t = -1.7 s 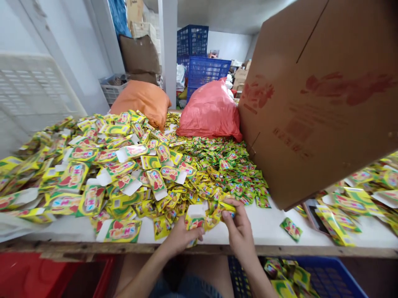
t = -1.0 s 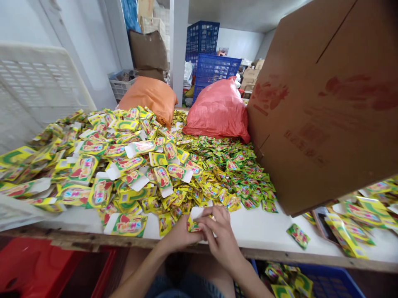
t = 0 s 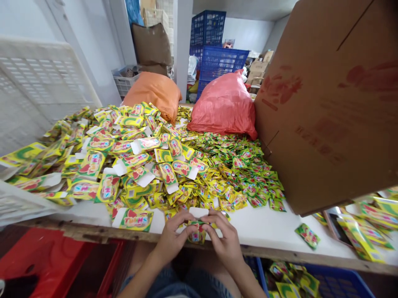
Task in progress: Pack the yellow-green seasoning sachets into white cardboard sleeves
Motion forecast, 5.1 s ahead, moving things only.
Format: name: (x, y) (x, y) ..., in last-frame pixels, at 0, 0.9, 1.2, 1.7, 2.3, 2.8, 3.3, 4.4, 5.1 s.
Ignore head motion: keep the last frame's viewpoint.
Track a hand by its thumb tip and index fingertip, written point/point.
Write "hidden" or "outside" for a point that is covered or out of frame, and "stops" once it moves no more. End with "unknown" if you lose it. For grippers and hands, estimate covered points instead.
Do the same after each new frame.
yellow-green cardboard sleeve: (197, 228) (196, 232) (196, 233) (244, 257) hidden hidden hidden hidden hidden
yellow-green cardboard sleeve: (183, 169) (183, 169) (183, 169) (183, 169) (189, 168) (183, 201) (209, 221) (205, 220) (198, 224)
green seasoning sachet: (307, 236) (307, 236) (307, 236) (307, 236) (307, 236) (314, 235) (293, 237) hidden hidden
yellow seasoning sachet: hidden hidden hidden hidden (237, 196) (304, 225) (289, 232) hidden hidden
left hand: (194, 227)/(196, 222) (196, 219)/(200, 220) (195, 226)/(198, 225) (190, 212)/(193, 197) (196, 178)/(190, 162) (195, 200)/(193, 195) (220, 226)/(218, 220) (213, 226)/(212, 212) (200, 221)/(196, 217)
right hand: (206, 226)/(202, 222) (205, 225)/(202, 224) (205, 228)/(201, 225) (244, 240)/(237, 233) (233, 195)/(234, 192) (301, 224)/(302, 226) (295, 232)/(291, 228) (207, 222)/(205, 223) (208, 216)/(205, 218)

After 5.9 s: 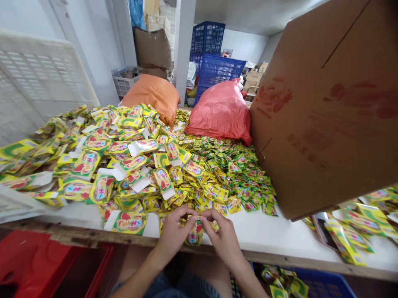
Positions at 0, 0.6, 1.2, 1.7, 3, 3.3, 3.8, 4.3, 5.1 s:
yellow-green cardboard sleeve: (194, 169) (194, 169) (174, 207) (166, 220) (188, 224) (190, 224) (187, 224) (188, 225) (186, 231)
small bunch of yellow-green sachets: hidden hidden hidden (236, 168) (230, 211) (200, 210) (195, 210) (191, 217) hidden
left hand: (196, 216)/(199, 218) (190, 221)/(194, 218) (180, 198)/(179, 187) (176, 213)/(176, 201) (203, 219)/(201, 223) (206, 224)/(203, 222) (200, 226)/(200, 219) (194, 224)/(189, 205) (182, 221)/(184, 213)
right hand: (204, 219)/(201, 219) (236, 210)/(233, 201) (195, 202)/(193, 195) (237, 171)/(234, 165) (226, 209)/(226, 203) (202, 209)/(195, 208) (195, 212)/(194, 209) (196, 222)/(196, 213) (195, 225)/(190, 219)

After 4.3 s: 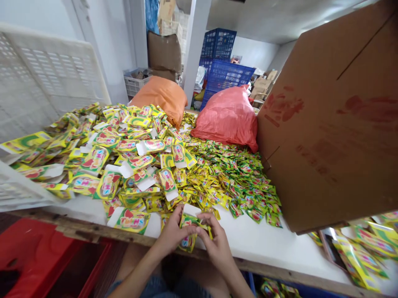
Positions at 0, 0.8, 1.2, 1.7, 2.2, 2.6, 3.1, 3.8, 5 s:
yellow-green cardboard sleeve: (189, 229) (189, 236) (189, 238) (189, 238) (188, 241) (187, 240) (190, 238) stops
left hand: (196, 228)/(192, 209) (185, 225)/(187, 217) (187, 230)/(190, 228) (189, 224)/(190, 223) (186, 236)/(189, 233) (186, 236)/(190, 233) (186, 236)/(190, 232) (185, 237)/(185, 223) (186, 238)/(193, 233)
right hand: (199, 227)/(199, 217) (198, 230)/(193, 223) (197, 234)/(192, 229) (197, 228)/(194, 227) (196, 236)/(192, 235) (198, 238)/(191, 239) (200, 239)/(199, 242) (199, 232)/(202, 239) (201, 245)/(198, 242)

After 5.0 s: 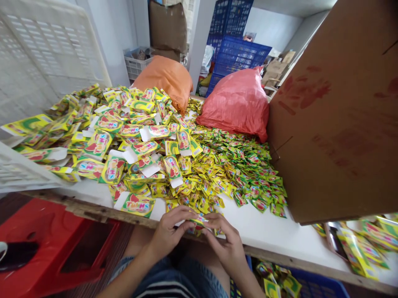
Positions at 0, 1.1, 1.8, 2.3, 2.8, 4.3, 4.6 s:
yellow-green cardboard sleeve: (137, 205) (143, 207) (177, 210) (186, 207) (202, 213) stops
small bunch of yellow-green sachets: hidden hidden (251, 214) (245, 204) (230, 222) (212, 197) (205, 200)
left hand: (192, 223)/(199, 218) (137, 205)/(131, 203) (178, 210)/(175, 196) (195, 207)/(194, 198) (211, 215)/(209, 207) (206, 218)/(204, 202) (203, 218)/(203, 205)
right hand: (207, 230)/(204, 228) (241, 235)/(238, 228) (251, 214)/(247, 203) (250, 209)/(242, 200) (233, 220)/(230, 213) (215, 201)/(213, 193) (208, 200)/(205, 200)

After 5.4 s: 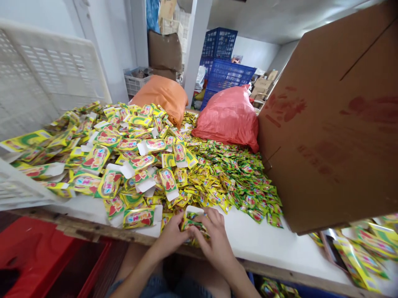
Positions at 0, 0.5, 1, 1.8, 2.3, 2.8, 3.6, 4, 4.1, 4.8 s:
yellow-green cardboard sleeve: (192, 226) (191, 230) (191, 232) (189, 236) (188, 236) hidden hidden hidden hidden hidden
yellow-green cardboard sleeve: (140, 218) (140, 218) (140, 218) (140, 218) (140, 218) (145, 219) (162, 220) (167, 219) (171, 219) (182, 224)
small bunch of yellow-green sachets: hidden hidden hidden hidden hidden hidden (212, 217) (263, 203) (255, 200) (249, 212)
left hand: (200, 231)/(200, 216) (192, 226)/(184, 211) (190, 230)/(189, 225) (188, 231)/(192, 227) (186, 232)/(191, 225) (145, 222)/(147, 206) (164, 222)/(161, 207) (173, 223)/(170, 214) (177, 223)/(174, 214) (189, 229)/(187, 219)
right hand: (196, 227)/(194, 223) (201, 228)/(201, 220) (201, 233)/(196, 228) (198, 235)/(194, 230) (198, 236)/(193, 229) (262, 256)/(260, 248) (215, 218)/(218, 217) (264, 201)/(265, 203) (254, 198)/(256, 201) (244, 207)/(245, 206)

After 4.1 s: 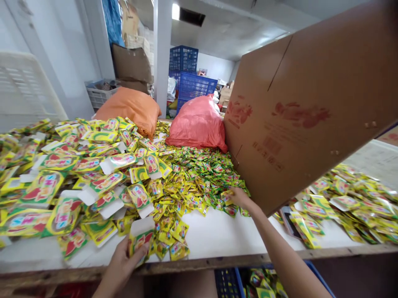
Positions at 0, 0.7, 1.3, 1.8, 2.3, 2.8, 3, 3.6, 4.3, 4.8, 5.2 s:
yellow-green cardboard sleeve: (142, 238) (153, 240) (183, 239) (177, 248) (172, 254) (167, 240) (163, 242) (162, 249) (160, 251) (260, 270) hidden
yellow-green cardboard sleeve: (141, 198) (141, 198) (141, 198) (141, 198) (141, 198) (141, 198) (141, 198) (141, 198) (141, 198) (140, 200) (145, 207)
small bunch of yellow-green sachets: (227, 198) (221, 210) (200, 226) (183, 227) (175, 238) hidden hidden hidden hidden hidden hidden
left hand: (148, 241)/(147, 232) (161, 244)/(161, 234) (190, 245)/(191, 231) (189, 249)/(187, 245) (188, 249)/(187, 247) (177, 244)/(175, 226) (170, 244)/(162, 224) (160, 241)/(163, 232) (159, 240)/(164, 235) (132, 211)/(155, 195) (147, 211)/(155, 203)
right hand: (226, 196)/(228, 198) (217, 206)/(219, 205) (207, 211)/(203, 221) (185, 218)/(188, 226) (174, 230)/(176, 228) (174, 241)/(171, 242) (176, 239)/(178, 229) (174, 239)/(170, 231) (170, 241)/(164, 239) (248, 246)/(248, 242) (197, 232)/(202, 233)

